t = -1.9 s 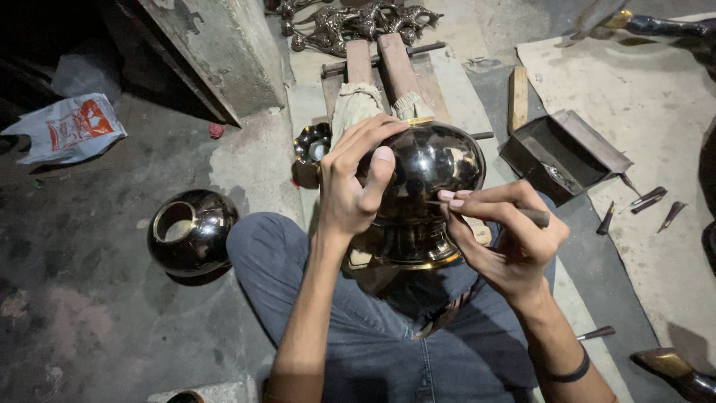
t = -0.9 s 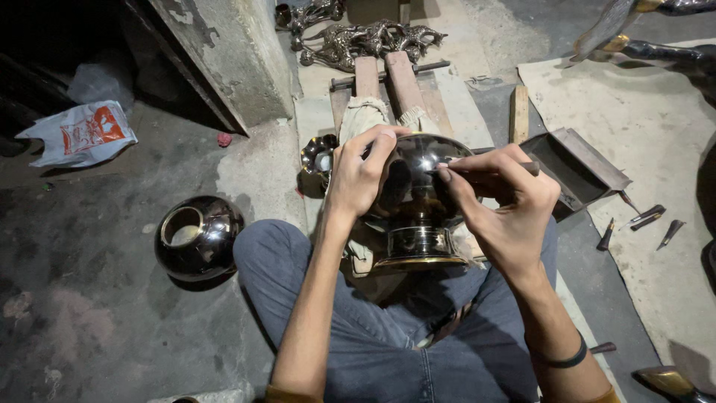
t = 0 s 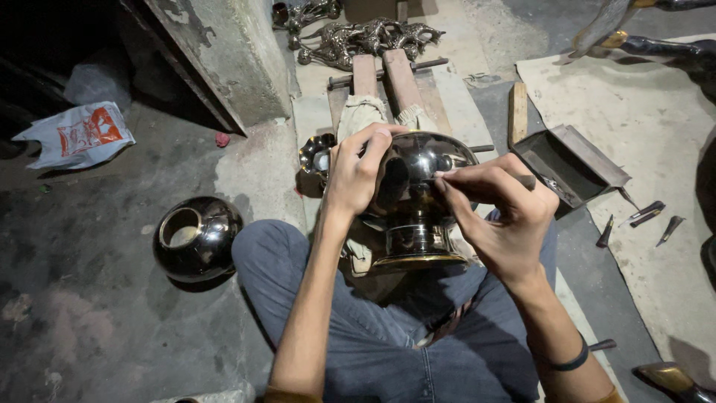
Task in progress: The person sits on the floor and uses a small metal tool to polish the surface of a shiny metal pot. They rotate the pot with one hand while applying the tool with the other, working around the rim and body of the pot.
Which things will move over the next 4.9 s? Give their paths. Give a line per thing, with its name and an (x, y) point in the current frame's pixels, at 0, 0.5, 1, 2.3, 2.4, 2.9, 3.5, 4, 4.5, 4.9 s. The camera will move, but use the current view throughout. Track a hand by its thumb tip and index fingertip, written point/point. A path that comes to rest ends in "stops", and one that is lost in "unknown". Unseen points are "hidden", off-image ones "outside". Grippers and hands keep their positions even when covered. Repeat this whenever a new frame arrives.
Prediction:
shiny dark metal pot with pedestal base: (420, 189) (421, 189) (421, 189) (421, 189) (421, 189) (423, 191) (429, 217) (445, 241) (441, 220) (430, 221)
small pointed metal scribing tool: (483, 180) (483, 189) (483, 201) (476, 223) (476, 226) (494, 206) (505, 145) (516, 165) (515, 146) (513, 153)
left hand: (383, 130)/(401, 131) (385, 131)/(402, 132) (384, 130)/(402, 131) (382, 131)/(402, 132) (382, 131)/(402, 131) (379, 134)/(400, 133) (365, 159)/(406, 159) (405, 192)/(434, 186) (394, 216)/(429, 190) (316, 188)/(370, 158)
right hand: (444, 184)/(451, 172) (446, 193)/(451, 180) (444, 202)/(450, 189) (441, 219)/(442, 211) (442, 221)/(442, 215) (461, 201)/(464, 195) (482, 142)/(489, 135) (510, 159)/(517, 154) (506, 141)/(516, 134) (493, 148)/(503, 141)

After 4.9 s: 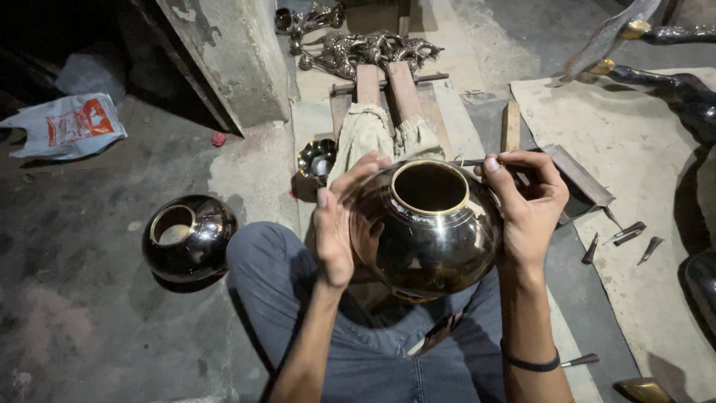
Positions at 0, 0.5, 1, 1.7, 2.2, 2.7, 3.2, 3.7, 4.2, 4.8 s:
shiny dark metal pot with pedestal base: (427, 229) (430, 229) (433, 231) (431, 231) (430, 231) (430, 231) (431, 230) (434, 231) (420, 196) (415, 192)
small pointed metal scribing tool: (509, 168) (499, 149) (525, 161) (504, 237) (504, 234) (503, 236) (504, 239) (511, 253) (488, 192) (478, 137)
left hand: (317, 191)/(372, 165) (345, 196)/(386, 176) (388, 232)/(420, 201) (396, 231)/(418, 203) (396, 227)/(416, 202) (398, 225)/(416, 202) (399, 224)/(416, 202) (400, 222)/(416, 203) (375, 149)/(390, 142) (378, 138)/(392, 134)
right hand: (490, 162)/(500, 156) (488, 145)/(497, 139) (503, 156)/(510, 151) (458, 239)/(470, 221) (458, 239)/(466, 225) (458, 243)/(467, 228) (460, 244)/(468, 232) (463, 257)/(472, 248) (451, 197)/(456, 184) (437, 151)/(445, 137)

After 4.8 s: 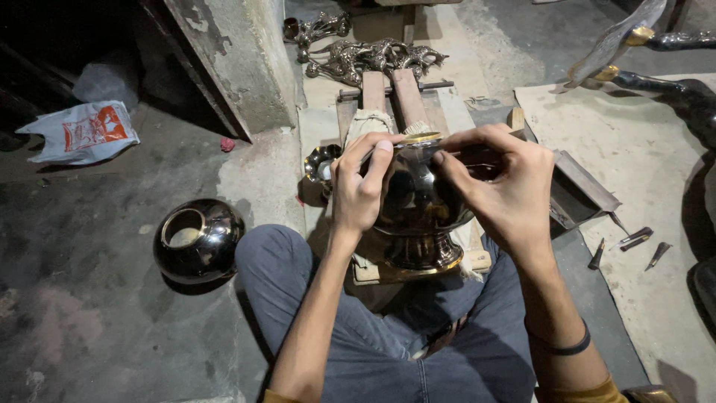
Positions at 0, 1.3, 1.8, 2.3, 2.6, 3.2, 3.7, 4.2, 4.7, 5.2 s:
shiny dark metal pot with pedestal base: (420, 196) (421, 196) (422, 196) (419, 187) (420, 164) (418, 158) stops
small pointed metal scribing tool: (481, 142) (483, 161) (485, 175) (493, 152) (483, 110) (478, 107) (477, 108) (477, 113) (476, 114) (475, 121)
left hand: (384, 143)/(398, 139) (382, 141)/(398, 138) (378, 149)/(397, 136) (390, 153)/(394, 126) (408, 136)/(412, 103) (402, 120)/(406, 99) (402, 122)/(407, 102) (400, 120)/(407, 102) (399, 114)/(406, 99) (398, 110)/(405, 96)
right hand: (441, 156)/(449, 142) (446, 175)/(451, 162) (448, 188)/(455, 174) (453, 154)/(459, 143) (445, 116)/(452, 109) (439, 115)/(446, 104) (441, 119)/(446, 108) (442, 123)/(447, 111) (441, 125)/(445, 114) (441, 130)/(447, 117)

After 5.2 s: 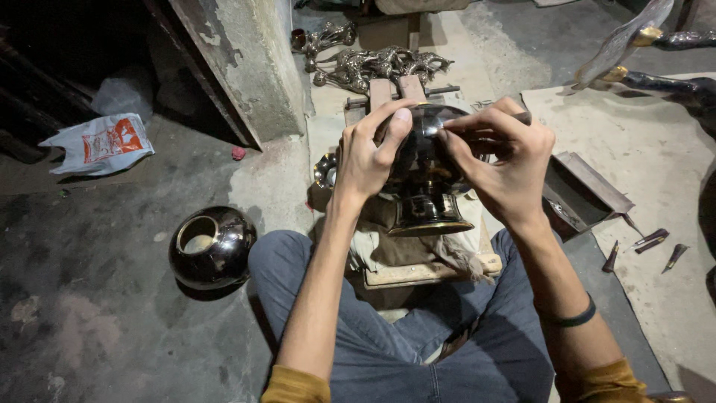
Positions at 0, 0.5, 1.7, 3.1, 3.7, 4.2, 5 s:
shiny dark metal pot with pedestal base: (426, 160) (427, 158) (428, 154) (427, 148) (427, 147) (424, 185) (422, 200)
small pointed metal scribing tool: (482, 124) (481, 128) (478, 155) (478, 158) (477, 157) (580, 199) hidden
left hand: (405, 115)/(412, 102) (402, 113)/(410, 100) (400, 106)/(407, 98) (394, 92)/(405, 88) (393, 90)/(404, 89) (384, 148)/(402, 127) (407, 239)/(351, 198)
right hand: (449, 134)/(454, 121) (448, 138)/(452, 123) (445, 163)/(446, 147) (444, 166)/(444, 154) (445, 168)/(442, 157) (548, 197)/(550, 193) (548, 334)/(553, 323)

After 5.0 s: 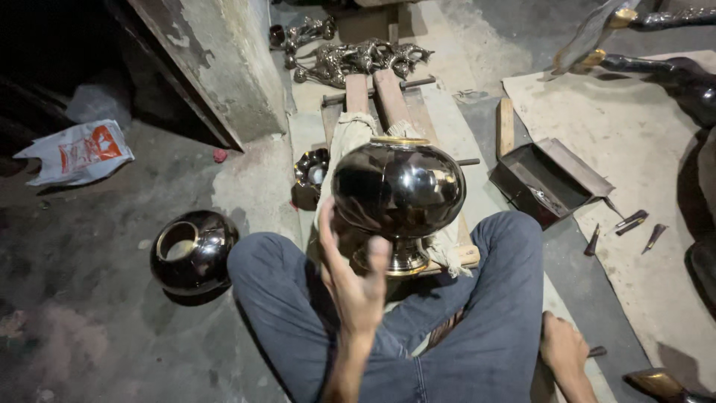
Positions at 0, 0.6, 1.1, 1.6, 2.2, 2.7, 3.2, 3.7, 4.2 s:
shiny dark metal pot with pedestal base: (398, 196) (398, 196) (394, 199) (401, 218) stops
two-legged metal divider: hidden (591, 173) (480, 167) (498, 229) (496, 232) (490, 229) (481, 209) stops
left hand: (383, 236)/(328, 197) (401, 256)/(337, 221) (408, 244)/(349, 150) (386, 189)/(390, 154) (379, 189)/(386, 154) stops
right hand: (535, 319)/(540, 308) (573, 179)/(567, 174) (486, 173)/(474, 169) (500, 231)/(493, 240) (478, 244)/(479, 213) (473, 241)/(475, 212) (462, 224)/(467, 190) (467, 229)/(471, 192) (468, 233)/(475, 195)

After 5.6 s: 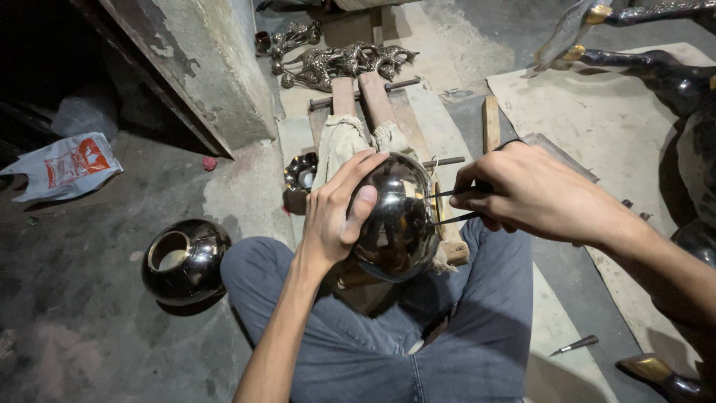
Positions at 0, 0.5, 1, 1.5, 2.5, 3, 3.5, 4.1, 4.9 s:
two-legged metal divider: (468, 205) (472, 213) (473, 216) (474, 215) (468, 206) (465, 202) (459, 217) (453, 234) (468, 234)
right hand: (452, 200)/(467, 206) (464, 239)/(446, 194) (461, 240)/(445, 193) (457, 237)/(436, 190) (457, 226)/(457, 186) (450, 222)/(458, 193) (461, 226)/(450, 206) (458, 266)/(453, 244) (452, 250)/(439, 216)

